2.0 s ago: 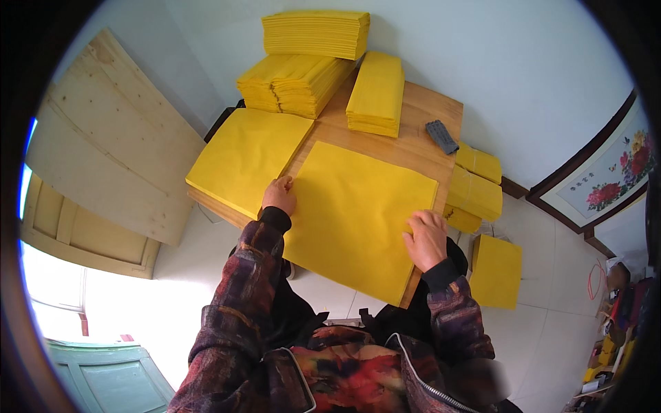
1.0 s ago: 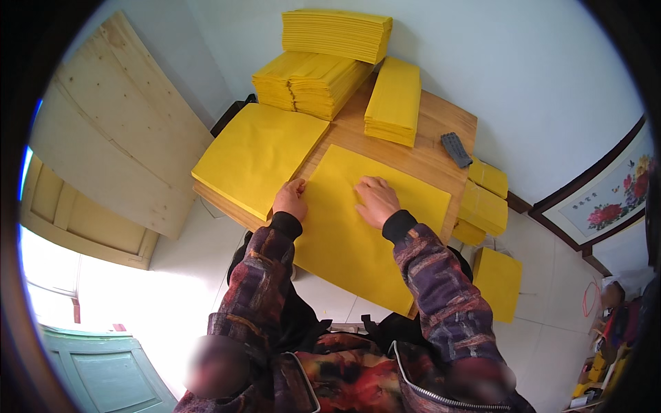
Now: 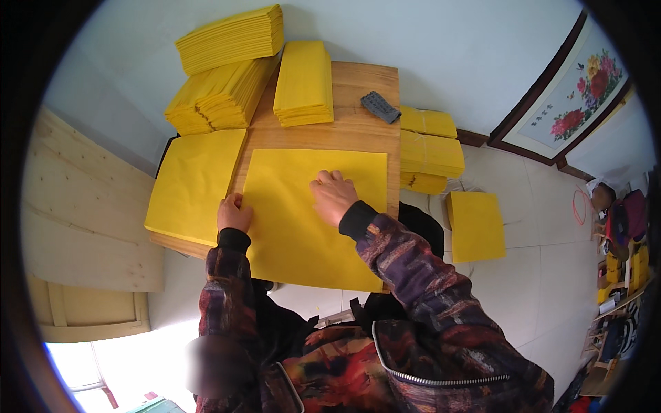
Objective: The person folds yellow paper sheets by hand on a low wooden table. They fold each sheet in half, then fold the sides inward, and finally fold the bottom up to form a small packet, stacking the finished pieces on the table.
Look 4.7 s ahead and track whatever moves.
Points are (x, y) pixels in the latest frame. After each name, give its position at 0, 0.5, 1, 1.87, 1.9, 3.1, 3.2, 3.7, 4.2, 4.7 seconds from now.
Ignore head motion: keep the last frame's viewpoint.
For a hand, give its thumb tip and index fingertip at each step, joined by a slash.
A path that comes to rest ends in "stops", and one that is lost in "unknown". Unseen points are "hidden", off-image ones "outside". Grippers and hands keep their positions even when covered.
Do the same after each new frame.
left hand: (246, 207)/(240, 200) (244, 206)/(243, 198) (245, 207)/(245, 198) (261, 232)/(254, 213) (270, 246)/(265, 225) (291, 271)/(286, 254) (281, 259)/(270, 240) (242, 229)/(239, 216) (247, 229)/(241, 215) (250, 246)/(244, 223)
right hand: (321, 201)/(318, 192) (298, 203)/(295, 187) (296, 205)/(291, 186) (347, 288)/(344, 273) (347, 291)/(343, 276) (348, 266)/(349, 262) (347, 273)/(347, 266) (383, 252)/(384, 238) (376, 244)/(375, 227) (365, 193)/(366, 179)

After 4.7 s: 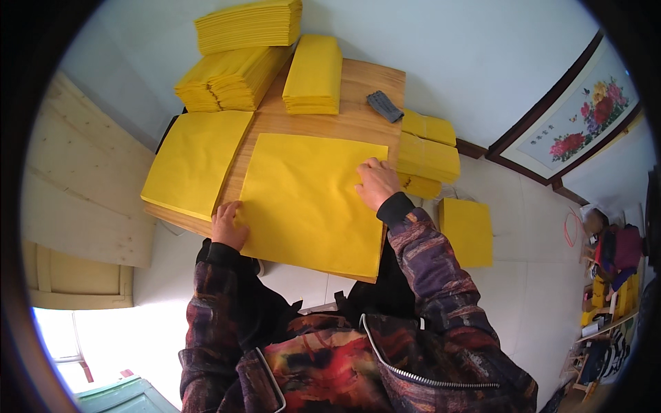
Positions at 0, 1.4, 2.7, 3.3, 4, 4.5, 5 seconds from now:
left hand: (243, 226)/(239, 204) (277, 259)/(284, 246) (246, 209)/(239, 186) (254, 211)/(245, 187) (253, 211)/(245, 188) (249, 211)/(244, 187) (243, 217)/(241, 195)
right hand: (361, 187)/(363, 173) (333, 267)/(330, 262) (398, 232)/(399, 217) (354, 227)/(354, 214) (324, 216)/(322, 202) (288, 208)/(284, 195) (322, 282)/(319, 265)

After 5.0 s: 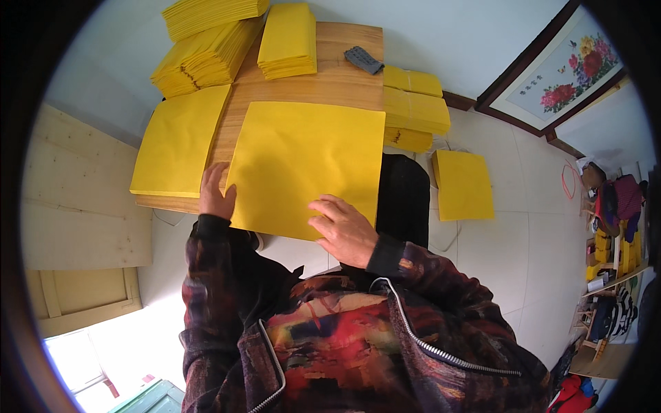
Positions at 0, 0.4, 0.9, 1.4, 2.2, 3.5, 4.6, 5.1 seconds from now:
large yellow paper sheets: (308, 165) (304, 165) (302, 162) (300, 165) (294, 165) (287, 173) (298, 189) (292, 199)
left hand: (233, 189)/(228, 167) (269, 233)/(277, 213) (270, 223)/(274, 214) (295, 231)/(285, 213) (296, 223)/(290, 206) (289, 216)/(286, 204) (286, 211)/(285, 200) (283, 210)/(285, 197)
right hand: (320, 241)/(314, 223) (327, 237)/(320, 227) (343, 219)/(341, 216) (321, 229)/(324, 211) (313, 220)/(318, 203) (323, 209)/(322, 193) (325, 211)/(325, 186) (330, 212)/(328, 192)

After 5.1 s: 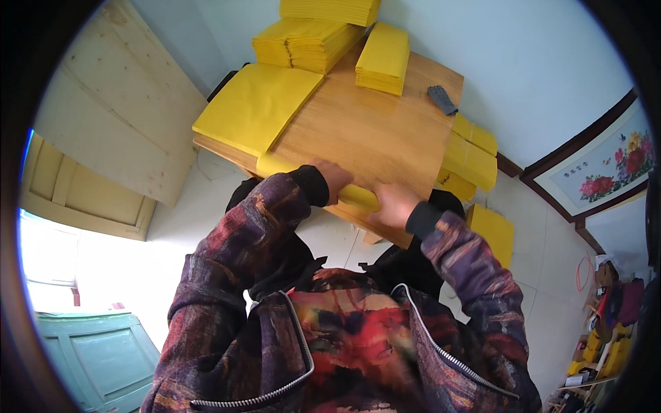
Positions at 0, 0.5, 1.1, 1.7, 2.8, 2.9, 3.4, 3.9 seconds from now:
large yellow paper sheets: (346, 192) (345, 188) (339, 197) (341, 186) (322, 181) (324, 177) (345, 172) (363, 163)
left hand: (333, 199)/(340, 188) (332, 197)/(340, 183) (329, 195)/(334, 189) (322, 191)/(323, 175) (327, 199)/(339, 183) (334, 197)/(342, 184) (350, 193)/(358, 180) (361, 225)/(368, 220)
right hand: (374, 216)/(378, 199) (371, 233)/(369, 214) (369, 237)/(375, 215) (357, 247)/(356, 233) (335, 244)/(343, 220) (337, 236)/(343, 210) (365, 198)/(358, 198) (395, 147)/(396, 145)

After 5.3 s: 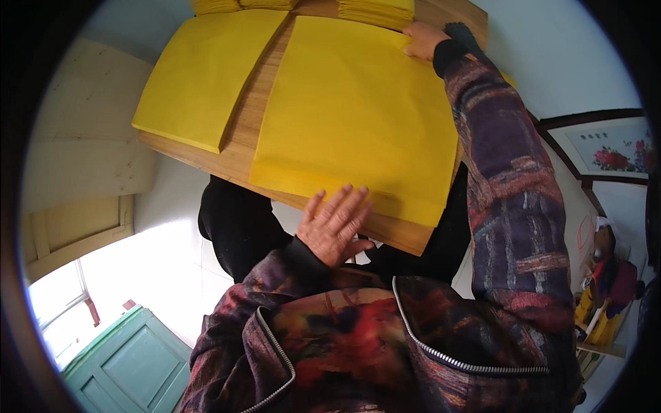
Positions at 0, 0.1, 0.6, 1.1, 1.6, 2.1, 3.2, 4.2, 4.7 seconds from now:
large yellow paper sheets: (356, 114) (357, 111) (352, 116) (360, 109) (362, 112) (360, 111) (367, 117) (364, 111) (367, 133)
left hand: (368, 244)/(370, 201) (364, 236)/(360, 184) (347, 224)/(355, 175) (338, 209)/(352, 171) (337, 210)/(350, 168) (302, 91)/(285, 59) (291, 120)/(291, 96) (373, 235)/(385, 200) (356, 238)/(364, 209)
right hand: (404, 51)/(403, 39) (403, 52)/(404, 38) (402, 61)/(404, 39) (380, 137)/(390, 108) (435, 156)/(451, 132) (449, 112)/(462, 96) (470, 142)/(475, 126) (436, 184)/(446, 166) (459, 189)/(470, 172)

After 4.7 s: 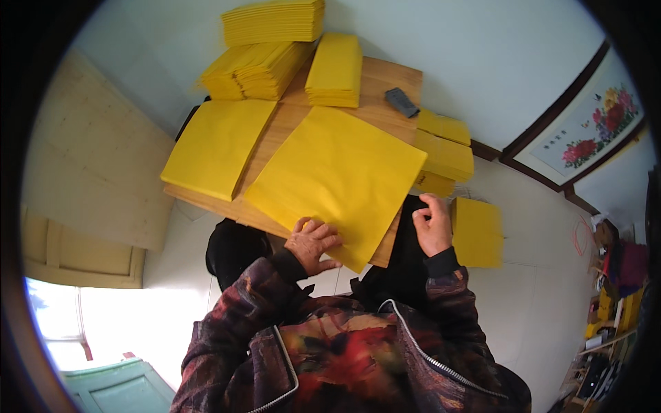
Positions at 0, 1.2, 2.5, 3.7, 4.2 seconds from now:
large yellow paper sheets: (337, 184) (345, 195) (328, 187) stops
left hand: (338, 267)/(341, 242) (304, 239)/(306, 231) (347, 270)/(347, 238) (342, 268)/(348, 239) (338, 268)/(347, 244)
right hand: (416, 214)/(421, 198) (427, 206)/(430, 196) (383, 162)/(387, 124) (393, 247)/(378, 189) (393, 254)/(378, 194)

